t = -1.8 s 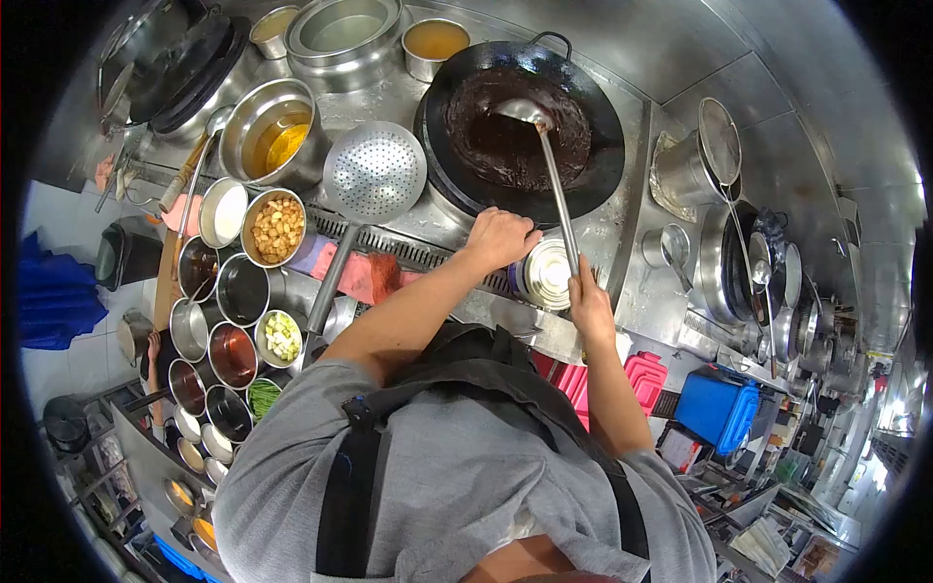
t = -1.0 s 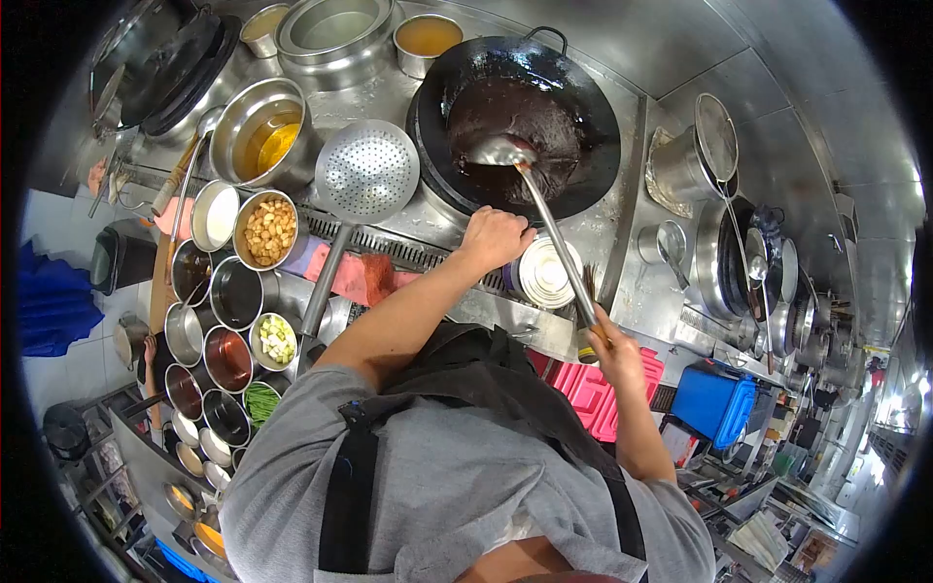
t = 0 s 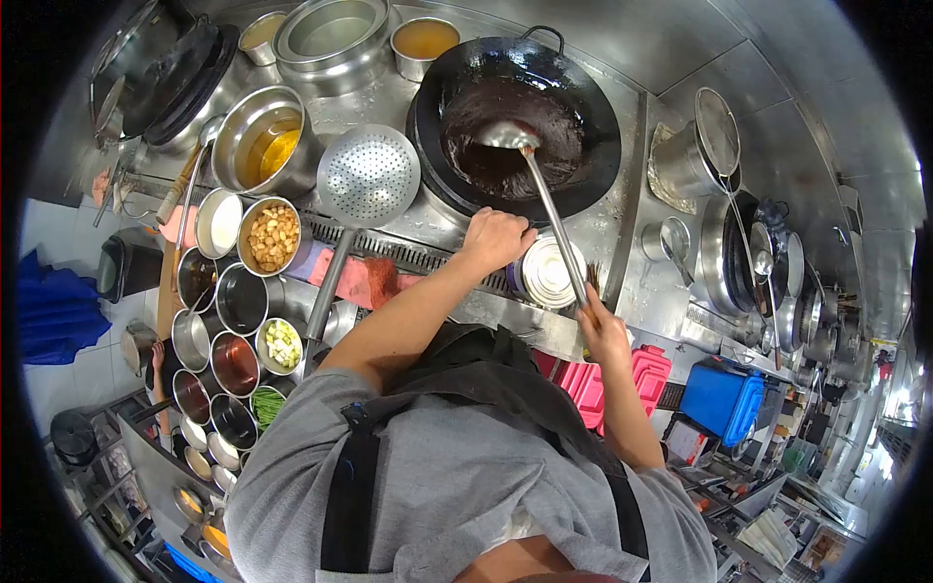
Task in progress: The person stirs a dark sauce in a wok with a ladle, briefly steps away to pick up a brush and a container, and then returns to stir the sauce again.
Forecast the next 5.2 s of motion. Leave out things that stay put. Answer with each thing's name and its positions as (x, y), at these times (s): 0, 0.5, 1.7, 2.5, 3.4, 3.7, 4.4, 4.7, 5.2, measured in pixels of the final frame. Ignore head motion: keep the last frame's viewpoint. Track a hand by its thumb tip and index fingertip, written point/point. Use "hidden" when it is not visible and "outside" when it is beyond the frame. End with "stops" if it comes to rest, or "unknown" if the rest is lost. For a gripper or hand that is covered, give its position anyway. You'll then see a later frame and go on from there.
long steel ladle with wooden grip: (548, 201) (611, 196) (569, 229) (606, 226) (607, 221) (547, 213) (605, 227) (560, 208) (579, 178)
right hand: (580, 311)/(589, 283) (630, 296)/(642, 275) (606, 346)/(616, 317) (635, 334)/(646, 313) (631, 326)/(644, 304) (583, 328)/(593, 298) (640, 336)/(652, 311) (591, 320)/(602, 293) (578, 261)/(594, 237)

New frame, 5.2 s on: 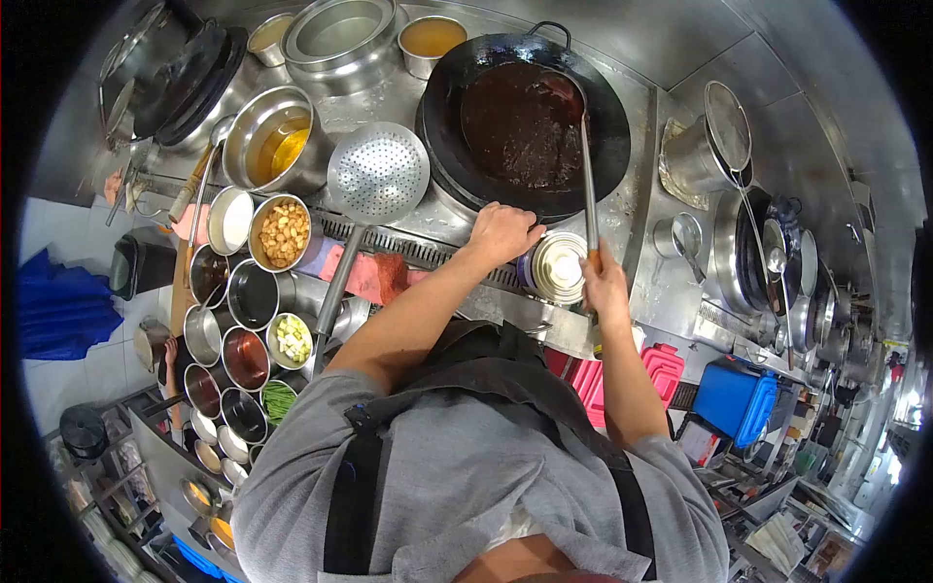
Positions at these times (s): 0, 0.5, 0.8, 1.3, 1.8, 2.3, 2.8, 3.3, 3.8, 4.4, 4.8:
long steel ladle with wooden grip: (588, 172) (546, 204) (594, 187) (615, 166) (601, 217) (566, 191) (624, 192) (549, 188) (621, 202) (551, 164) (619, 199)
right hand: (587, 256)/(603, 232) (571, 296)/(569, 268) (610, 310)/(621, 268) (616, 312)/(635, 274) (618, 344)/(630, 310) (592, 289)/(601, 261) (645, 290)/(656, 263) (584, 294)/(590, 261) (643, 306)/(655, 275) (577, 265)/(586, 236) (644, 303)/(655, 276)

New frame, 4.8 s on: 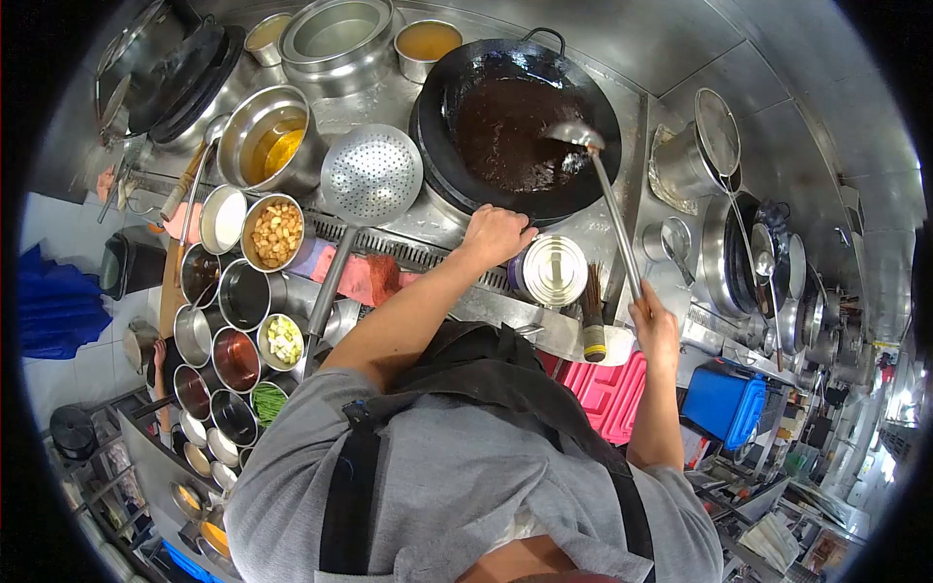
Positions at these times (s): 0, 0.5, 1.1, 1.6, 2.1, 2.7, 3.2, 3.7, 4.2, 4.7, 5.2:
long steel ladle with wooden grip: (611, 203) (547, 174) (599, 224) (559, 161) (592, 223) (592, 164) (565, 226) (574, 157) (577, 223) (551, 202) (555, 216)
right hand: (635, 304)/(646, 277) (575, 278)/(581, 246) (629, 334)/(641, 301) (577, 258)/(584, 230) (621, 334)/(633, 304) (604, 261)/(616, 233) (602, 342)/(612, 309) (589, 247)/(600, 221) (608, 336)/(619, 304) (565, 297)/(573, 269) (570, 313)/(584, 291)

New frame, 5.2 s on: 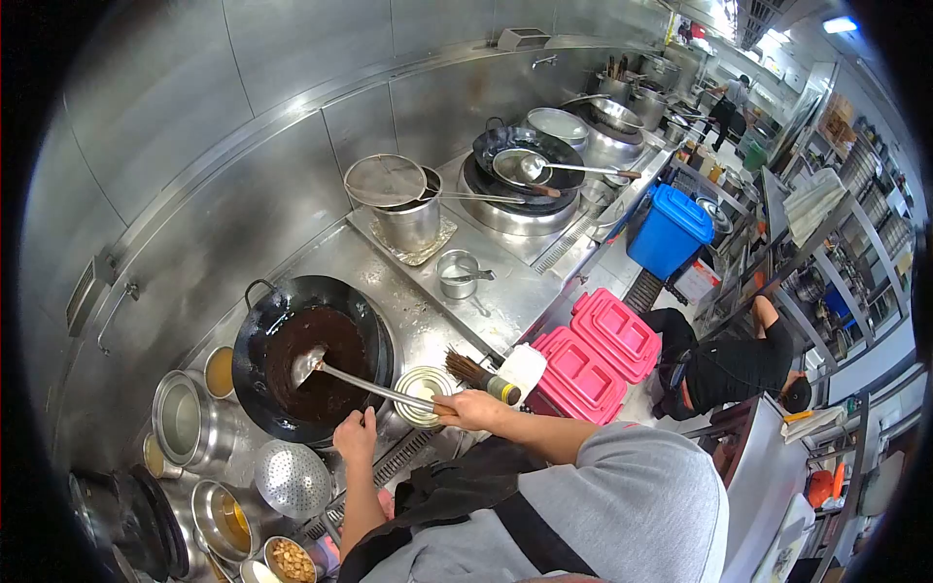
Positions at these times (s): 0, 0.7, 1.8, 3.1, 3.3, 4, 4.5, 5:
right hand: (442, 416)/(434, 393) (532, 429)/(538, 427) (506, 422)/(509, 422) stops

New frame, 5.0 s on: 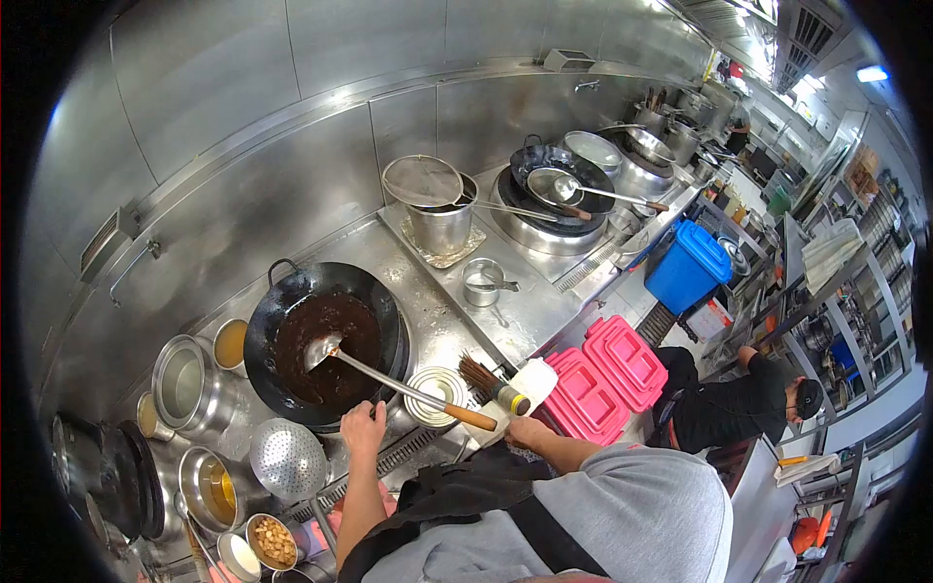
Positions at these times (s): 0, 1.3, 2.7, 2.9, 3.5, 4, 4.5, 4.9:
long steel ladle with wooden grip: (386, 380) (386, 380) (386, 380) (386, 380) (386, 380) (377, 375) (364, 376) (379, 323)
left hand: (381, 401)/(371, 411) (372, 390)/(356, 393) (375, 397)/(358, 401) (374, 398)/(359, 403) (380, 405)/(368, 408) stops
right hand: (511, 433)/(513, 431) (597, 502)/(597, 502) (635, 504)/(635, 506) (620, 481)/(621, 482) (489, 424)/(498, 405) (452, 430)/(447, 403) (440, 416)/(429, 397) (446, 362)/(438, 345)

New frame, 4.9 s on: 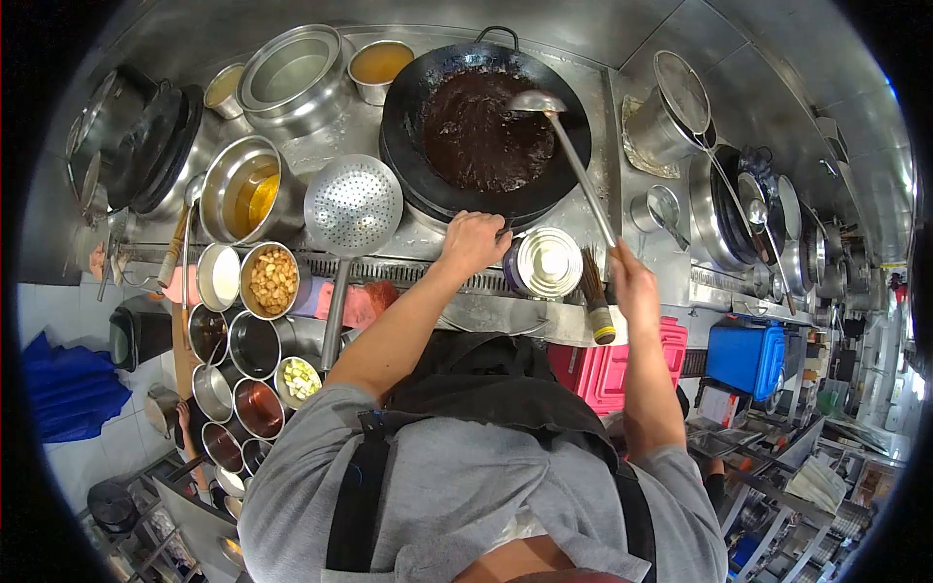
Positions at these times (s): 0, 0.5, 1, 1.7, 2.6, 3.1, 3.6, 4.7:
long steel ladle with wooden grip: (576, 163) (524, 204) (586, 190) (544, 164) (539, 160) (576, 220) (552, 161) (588, 187)
right hand: (616, 257)/(620, 236) (576, 310)/(581, 284) (632, 293)/(640, 270) (577, 254)/(581, 234) (569, 250)/(575, 229) (636, 328)/(642, 304) (585, 253)/(592, 230) (627, 286)/(635, 264)

